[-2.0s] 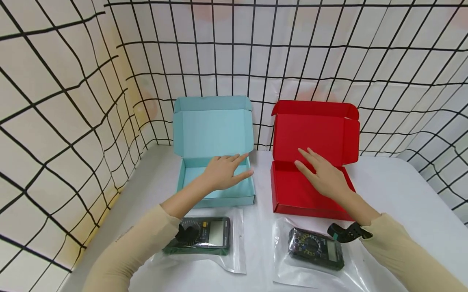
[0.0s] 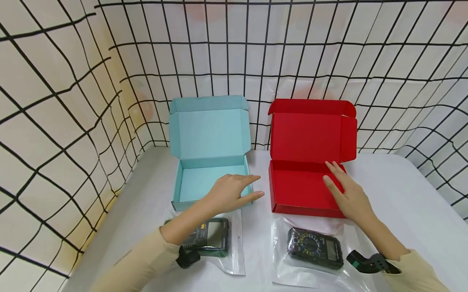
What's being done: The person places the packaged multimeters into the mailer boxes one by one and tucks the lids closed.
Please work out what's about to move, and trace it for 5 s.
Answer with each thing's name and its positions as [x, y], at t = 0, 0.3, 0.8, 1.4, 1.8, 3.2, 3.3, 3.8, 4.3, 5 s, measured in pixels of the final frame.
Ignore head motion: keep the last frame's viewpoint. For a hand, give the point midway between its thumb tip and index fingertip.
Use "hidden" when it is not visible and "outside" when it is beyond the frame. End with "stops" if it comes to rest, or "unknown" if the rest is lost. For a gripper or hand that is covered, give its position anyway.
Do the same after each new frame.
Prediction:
small black multimeter in clear bag: [315, 248] [315, 248] [315, 248] [315, 248] [315, 248] [319, 249] [319, 250] [318, 251] [312, 248] [310, 235]
left hand: [264, 186] [275, 188] [293, 212] [301, 232] [302, 236] [303, 251] [304, 251] [305, 249] [298, 245] [297, 232]
right hand: [328, 172] [336, 171] [347, 176] [354, 183] [354, 186] stops

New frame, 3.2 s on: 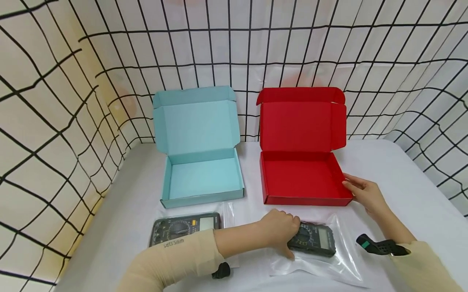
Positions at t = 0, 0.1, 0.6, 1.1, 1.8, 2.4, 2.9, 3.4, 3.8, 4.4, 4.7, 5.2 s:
small black multimeter in clear bag: [310, 239] [310, 240] [310, 241] [303, 239] [301, 226] [303, 216] [302, 196] [301, 177] [300, 172] [302, 171] [301, 172] [300, 174]
left hand: [295, 242] [296, 242] [297, 240] [290, 237] [289, 224] [289, 215] [289, 196] [288, 179] [289, 174] [293, 173] [293, 175] [291, 177]

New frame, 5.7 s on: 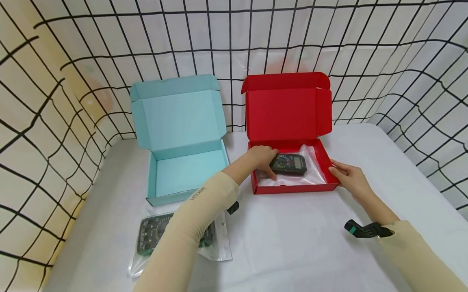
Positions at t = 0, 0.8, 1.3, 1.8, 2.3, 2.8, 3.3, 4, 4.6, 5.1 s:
red mailer box: [289, 138] [289, 138] [289, 138] [289, 138] [288, 138] [289, 138] [289, 139] [293, 143] [294, 152] [296, 161]
left hand: [280, 166] [270, 140] [256, 128] [252, 117] [259, 123] [258, 126] [254, 124] [254, 124] [256, 130] [259, 138]
right hand: [332, 163] [333, 155] [333, 143] [329, 119] [328, 115] [331, 117] [335, 119] [340, 123] [339, 128] [340, 137]

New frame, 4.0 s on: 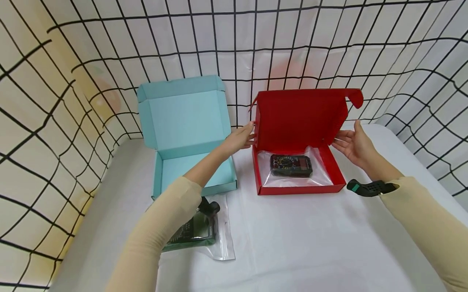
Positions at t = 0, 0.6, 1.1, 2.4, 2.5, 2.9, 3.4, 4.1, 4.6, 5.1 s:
red mailer box: [298, 144] [299, 152] [301, 161] [297, 170] stops
left hand: [258, 124] [261, 130] [263, 138] [264, 168] [265, 168] [263, 170] [263, 177] [264, 189] stops
right hand: [347, 123] [345, 128] [346, 138] [340, 165] [339, 166] [337, 169] [343, 179] [345, 191] stops

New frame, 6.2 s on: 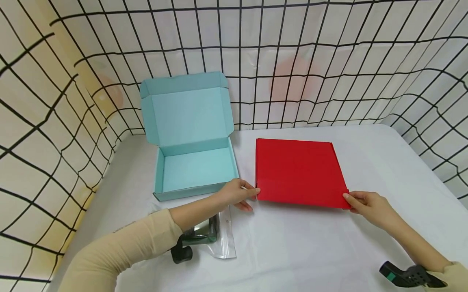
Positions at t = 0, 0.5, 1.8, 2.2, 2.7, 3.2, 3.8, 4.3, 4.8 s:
left hand: [260, 192] [261, 178] [264, 169] stops
right hand: [346, 197] [346, 182] [337, 186] [336, 188] [335, 187] [338, 189] [339, 190] [335, 189] [340, 165]

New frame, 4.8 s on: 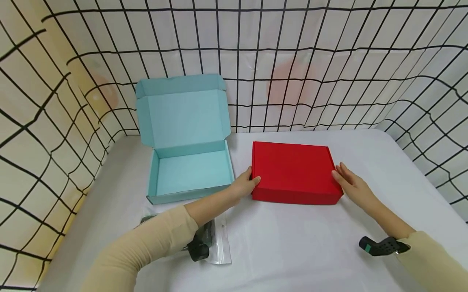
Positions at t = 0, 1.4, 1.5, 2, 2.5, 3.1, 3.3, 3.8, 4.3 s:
left hand: [260, 173] [261, 185] [261, 186] [261, 186] [259, 189] [258, 190] [259, 186] [256, 179] [255, 176]
right hand: [337, 169] [332, 169] [332, 169] [332, 169] [332, 169] [332, 169] [333, 169] [335, 167] [335, 157]

